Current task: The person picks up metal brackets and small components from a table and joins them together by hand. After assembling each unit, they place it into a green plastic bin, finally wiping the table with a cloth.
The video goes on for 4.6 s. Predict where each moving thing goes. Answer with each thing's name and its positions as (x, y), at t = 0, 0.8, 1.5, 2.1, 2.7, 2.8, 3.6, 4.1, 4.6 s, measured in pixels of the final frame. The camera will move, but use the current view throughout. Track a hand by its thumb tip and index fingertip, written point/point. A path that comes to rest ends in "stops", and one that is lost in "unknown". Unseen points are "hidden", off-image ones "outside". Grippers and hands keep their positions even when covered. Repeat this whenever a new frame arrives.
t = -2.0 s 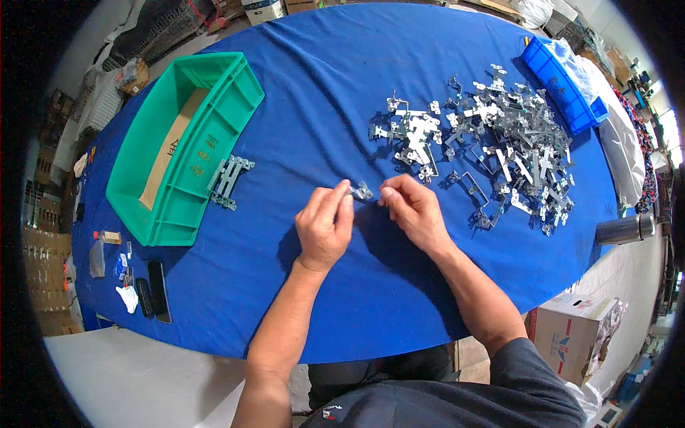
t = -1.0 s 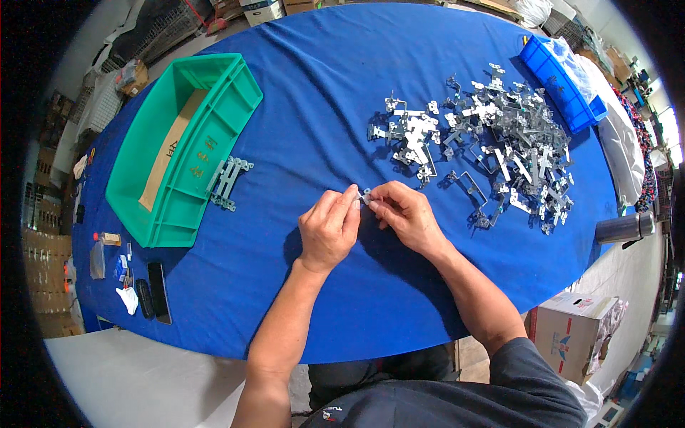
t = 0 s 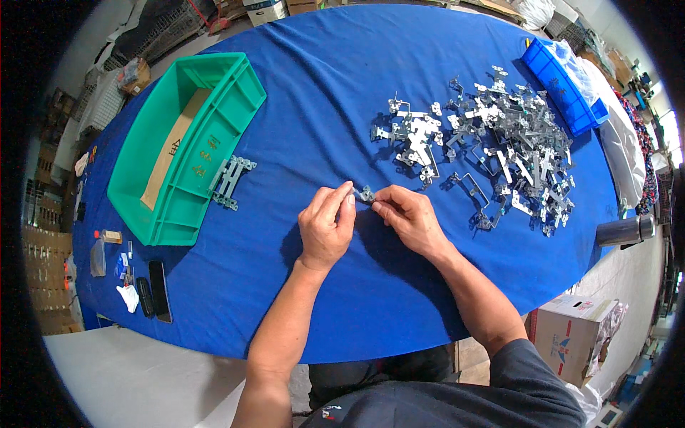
silver U-shaped metal bracket: (361, 195) (363, 197) (372, 205) (355, 197) (348, 198) (348, 203) (358, 198) (368, 205) (365, 198)
left hand: (350, 196)/(349, 184) (350, 200)/(352, 187) (360, 204)/(364, 191) (347, 196)/(345, 179) (335, 190)/(334, 170) (335, 190)/(338, 173) (351, 194)/(355, 184) (362, 203)/(360, 192) (357, 201)/(354, 190)
right hand: (375, 206)/(376, 201) (377, 202)/(374, 199) (381, 197)/(371, 191) (378, 204)/(376, 197) (374, 203)/(366, 200) (369, 209)/(364, 207) (376, 203)/(374, 200) stops

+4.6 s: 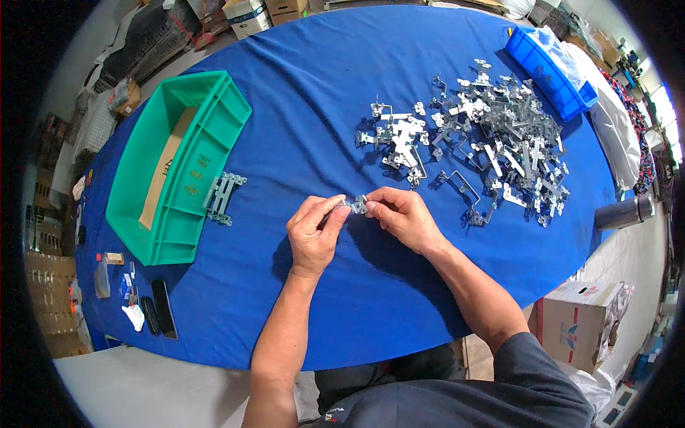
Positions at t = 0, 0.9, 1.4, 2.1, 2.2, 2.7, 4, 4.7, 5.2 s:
silver U-shaped metal bracket: (354, 204) (359, 210) (353, 205) (362, 211) (363, 213) (357, 209) (353, 205) (356, 207) (366, 215)
left hand: (346, 207)/(342, 197) (352, 210)/(349, 200) (345, 206)/(341, 195) (355, 212)/(353, 201) (357, 214)/(354, 203) (351, 210)/(347, 200) (345, 207)/(341, 196) (350, 208)/(346, 197) (357, 215)/(357, 205)
right hand: (368, 205)/(363, 203) (374, 194)/(369, 195) (366, 206)/(363, 204) (369, 204)/(360, 200) (369, 202)/(363, 202) (379, 189)/(375, 193) (369, 204)/(365, 204) (367, 208)/(365, 207) (369, 201)/(363, 202)

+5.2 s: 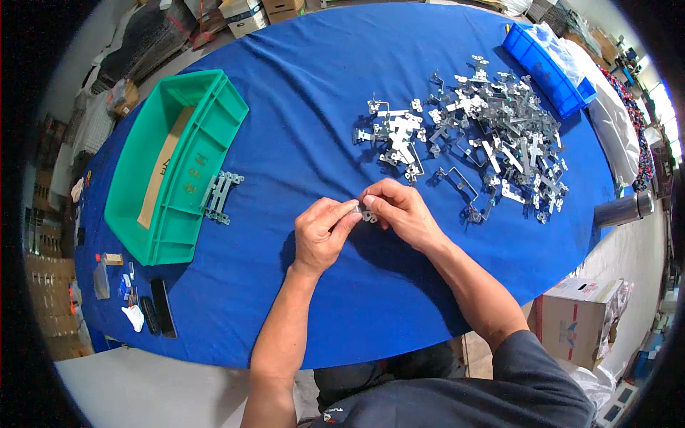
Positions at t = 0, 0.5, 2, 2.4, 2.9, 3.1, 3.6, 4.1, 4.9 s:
silver U-shaped metal bracket: (364, 213) (355, 205) (353, 204) (360, 208) (352, 203) (352, 203) (362, 210) (343, 199) (346, 201)
left hand: (355, 213)/(355, 202) (345, 206)/(342, 195) (347, 206)/(343, 194) (354, 211)/(351, 199) (343, 205)/(340, 193) (345, 206)/(342, 194) (356, 213)/(353, 201) (335, 198)/(332, 190) (339, 199)/(335, 194)

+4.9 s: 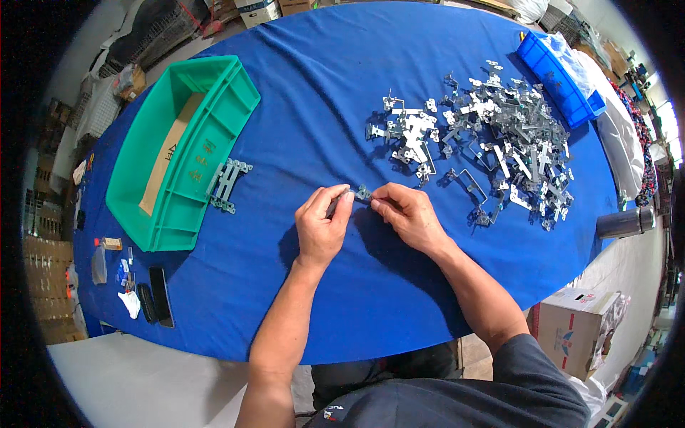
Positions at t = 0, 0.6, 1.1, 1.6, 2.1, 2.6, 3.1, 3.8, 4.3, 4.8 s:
silver U-shaped metal bracket: (355, 196) (359, 197) (353, 193) (358, 196) (352, 193) (357, 195) (362, 200) (359, 195) (363, 199) (238, 172)
left hand: (348, 194)/(345, 188) (355, 197)/(352, 191) (345, 193)/(342, 188) (353, 196)/(348, 190) (349, 195)/(345, 188) (351, 195)/(347, 189) (358, 200)/(355, 192) (351, 195)/(348, 187) (360, 200)/(356, 191) (255, 174)/(251, 168)

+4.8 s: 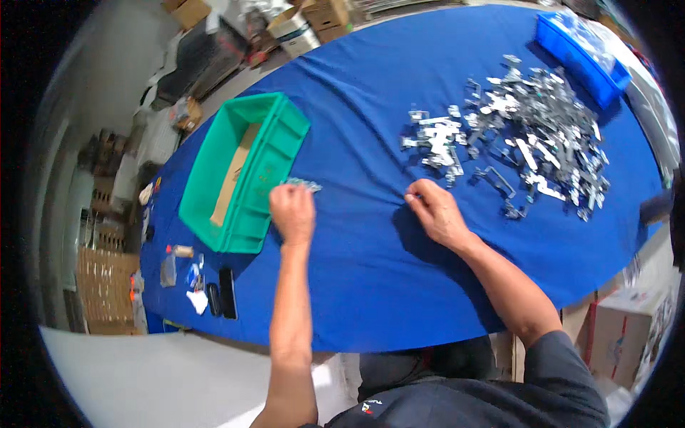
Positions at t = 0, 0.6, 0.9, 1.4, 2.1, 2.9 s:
silver U-shaped metal bracket: (500, 181) (500, 181) (471, 178) (412, 174) (389, 203) (389, 203)
left hand: (310, 190)/(305, 185) (353, 183)/(349, 154) (486, 190)/(506, 174) (413, 177)/(413, 167) (371, 205)/(363, 199) (193, 303)/(191, 314)
right hand: (409, 198)/(412, 194) (394, 202)/(396, 197) (388, 204)/(394, 199) (398, 208)/(400, 199) (412, 196)/(416, 195) (422, 198)/(427, 201)

